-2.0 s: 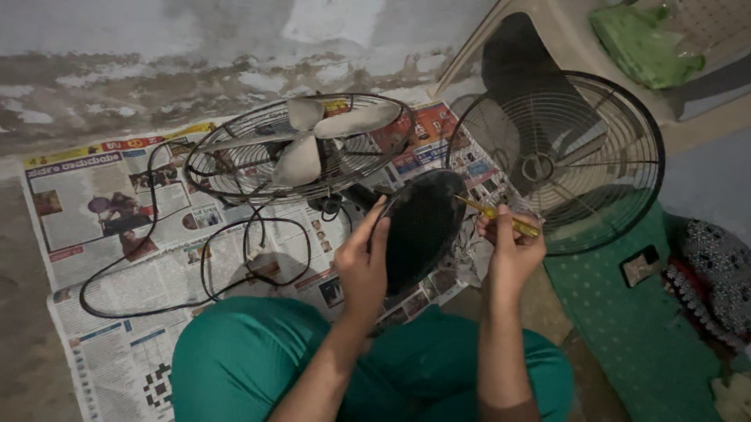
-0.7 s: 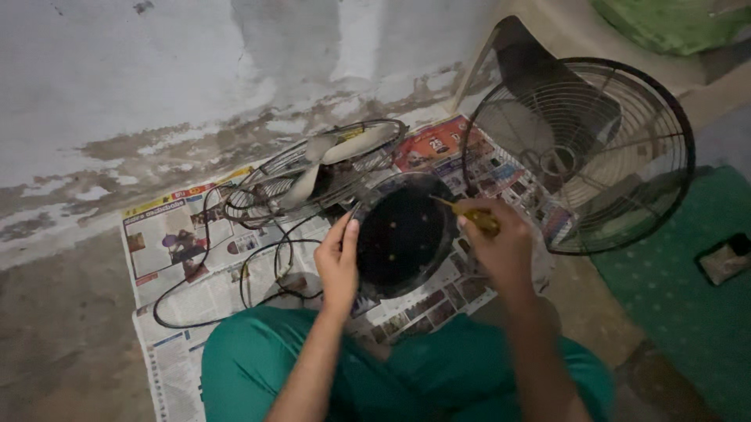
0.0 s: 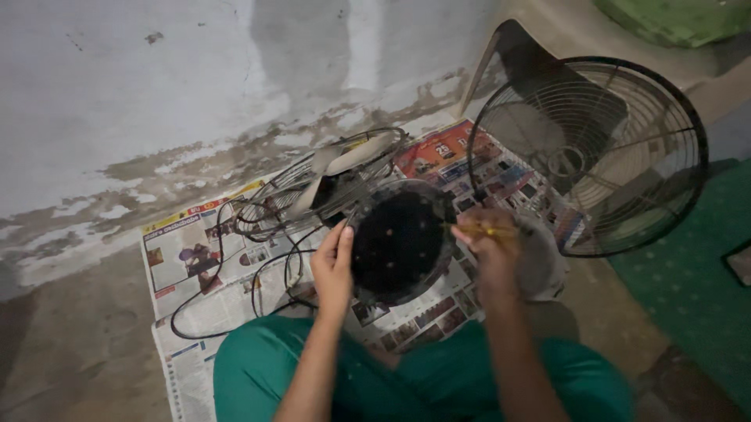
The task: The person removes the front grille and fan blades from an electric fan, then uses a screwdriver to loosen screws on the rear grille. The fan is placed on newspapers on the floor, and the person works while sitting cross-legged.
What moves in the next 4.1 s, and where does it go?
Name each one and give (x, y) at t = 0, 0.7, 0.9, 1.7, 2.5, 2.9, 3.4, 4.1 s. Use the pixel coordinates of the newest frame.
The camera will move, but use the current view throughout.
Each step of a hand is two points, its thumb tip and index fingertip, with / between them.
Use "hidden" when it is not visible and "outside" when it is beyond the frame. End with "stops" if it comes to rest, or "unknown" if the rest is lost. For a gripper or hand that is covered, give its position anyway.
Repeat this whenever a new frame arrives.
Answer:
yellow-handled screwdriver: (485, 231) (481, 226) (477, 225) (472, 226) (469, 226) stops
right hand: (475, 235)/(479, 225) (489, 232)/(487, 224) (483, 233)/(482, 225) (477, 230)/(477, 222) (468, 232)/(473, 224) (461, 230)/(469, 221) stops

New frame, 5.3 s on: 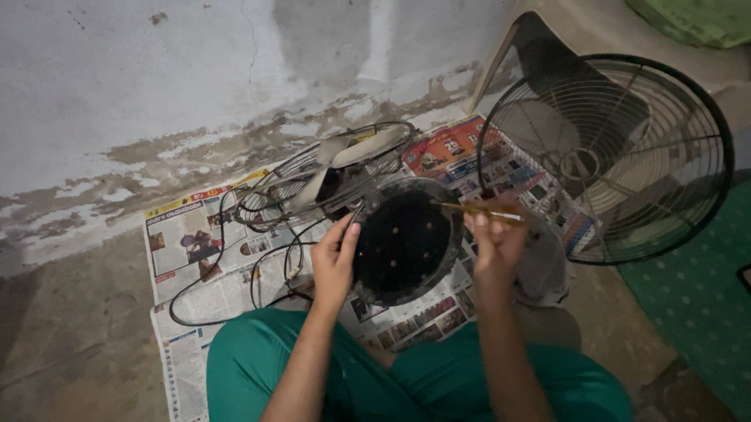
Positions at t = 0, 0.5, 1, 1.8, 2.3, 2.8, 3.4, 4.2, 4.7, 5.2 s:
yellow-handled screwdriver: (479, 211) (461, 219) (453, 215) (452, 216) (452, 215) (451, 216) (451, 215) (458, 214) (464, 216) (457, 221)
right hand: (481, 218)/(503, 202) (443, 212)/(452, 217) (437, 204)/(443, 200) (435, 204)/(443, 198) (435, 204)/(442, 198) (434, 204)/(441, 197) (434, 205)/(443, 198) (434, 204)/(446, 200) (439, 202)/(447, 199) (435, 209)/(443, 197)

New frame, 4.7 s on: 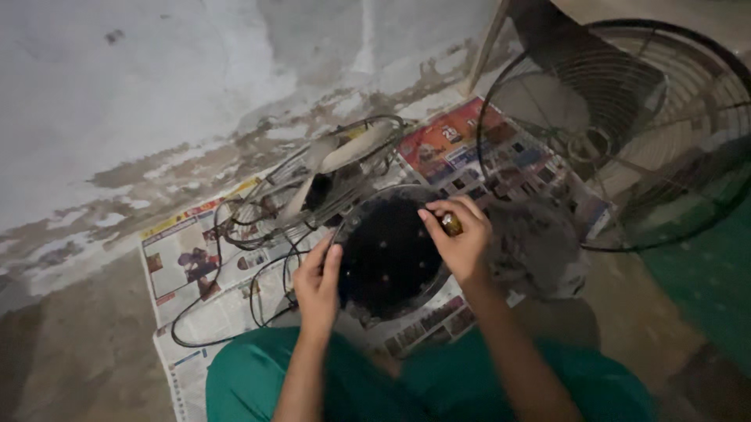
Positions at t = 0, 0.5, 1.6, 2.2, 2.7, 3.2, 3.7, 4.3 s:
electric table fan with round black base: (361, 211) (354, 216) (348, 229) (331, 234) (334, 226) (334, 221) (340, 231) (343, 232)
yellow-handled screwdriver: (451, 224) (444, 228) (449, 292) hidden hidden (432, 293) (409, 256) (380, 243)
left hand: (336, 250)/(332, 235) (340, 252)/(338, 236) (332, 239)/(330, 227) (330, 246)/(328, 234) (335, 246)/(334, 230) (346, 253)/(330, 236) (364, 262)/(356, 247) (357, 242)/(352, 236)
right hand: (423, 210)/(432, 206) (420, 216)/(427, 204) (434, 306)/(436, 299) (354, 277)/(359, 263) (334, 324)/(332, 313) (386, 287)/(382, 274) (390, 234)/(379, 226) (372, 218)/(369, 209)

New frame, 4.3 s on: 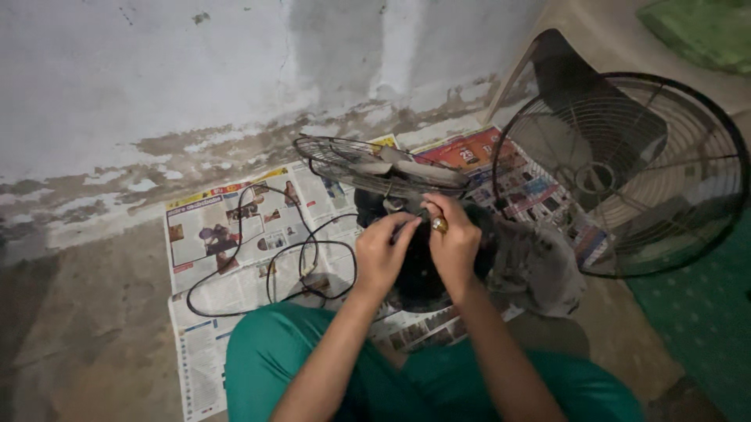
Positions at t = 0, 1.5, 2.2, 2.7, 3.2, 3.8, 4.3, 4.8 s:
yellow-handled screwdriver: (438, 224) (433, 229) (461, 245) (449, 244) (426, 244) (415, 245) (419, 224) (415, 211)
left hand: (417, 221)/(412, 215) (290, 197)/(292, 199) (283, 227)/(279, 225) (285, 187)/(289, 186) (337, 160)/(315, 168) (313, 189)/(306, 187) (303, 206)/(295, 206) (356, 235)/(376, 232)
right hand: (433, 202)/(431, 193) (437, 207)/(431, 196) (455, 216)/(455, 216) (449, 215)/(450, 211) (432, 222)/(421, 208) (422, 220)/(413, 205) (420, 202)/(418, 186) (421, 194)/(417, 178)

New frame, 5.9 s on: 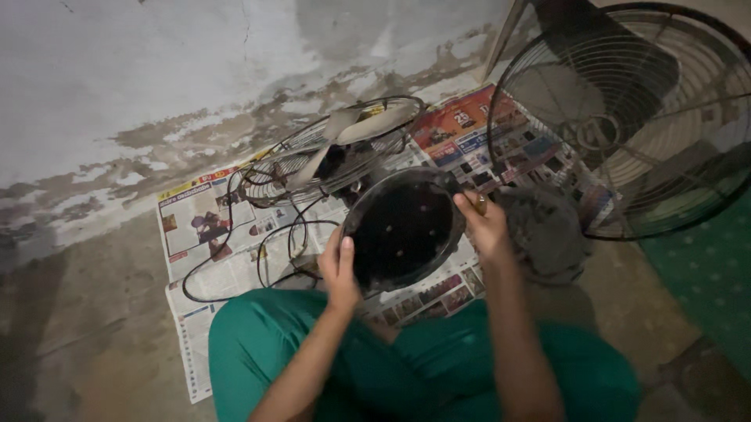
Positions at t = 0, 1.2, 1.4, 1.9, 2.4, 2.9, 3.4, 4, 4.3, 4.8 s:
yellow-handled screwdriver: (479, 205) (472, 223) (469, 226) (463, 254) (471, 231) (460, 248) (464, 260) (456, 254) (465, 240) (456, 249)
left hand: (351, 237)/(349, 221) (353, 239)/(353, 229) (321, 242)/(348, 223) (389, 277)/(357, 268) (363, 269)/(333, 263) (352, 243)/(334, 236) (376, 257)/(347, 244) (371, 253)/(350, 236) (366, 249)/(350, 232) (362, 239)/(343, 219)
right hand: (459, 199)/(453, 196) (455, 231)/(474, 238) (454, 232)/(467, 235) (442, 252)/(456, 264) (453, 230)/(462, 234) (444, 250)/(452, 248) (443, 248)/(455, 258) (433, 257)/(447, 256) (452, 243)/(460, 241) (443, 252)/(454, 257)

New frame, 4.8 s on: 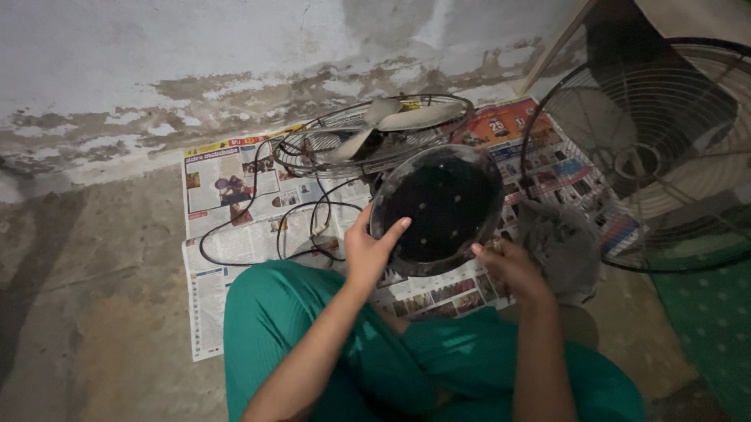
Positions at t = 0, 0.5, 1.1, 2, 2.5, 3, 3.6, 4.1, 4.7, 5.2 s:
yellow-handled screwdriver: (490, 249) (489, 257) (487, 258) (478, 266) (507, 246) (538, 232) (463, 256) (474, 249) (462, 245) (459, 241)
left hand: (406, 222)/(388, 200) (411, 197)/(397, 182) (405, 177)/(402, 166) (411, 226)/(388, 209) (416, 228)/(413, 225) stops
right hand: (477, 249)/(487, 256) (467, 256)/(483, 266) (466, 259)/(483, 269) (461, 258)/(460, 277) (496, 238)/(495, 256) (560, 226)/(535, 224) (455, 260)/(459, 245) (466, 256)/(467, 240) (449, 246)/(453, 233) (455, 254)/(443, 236)

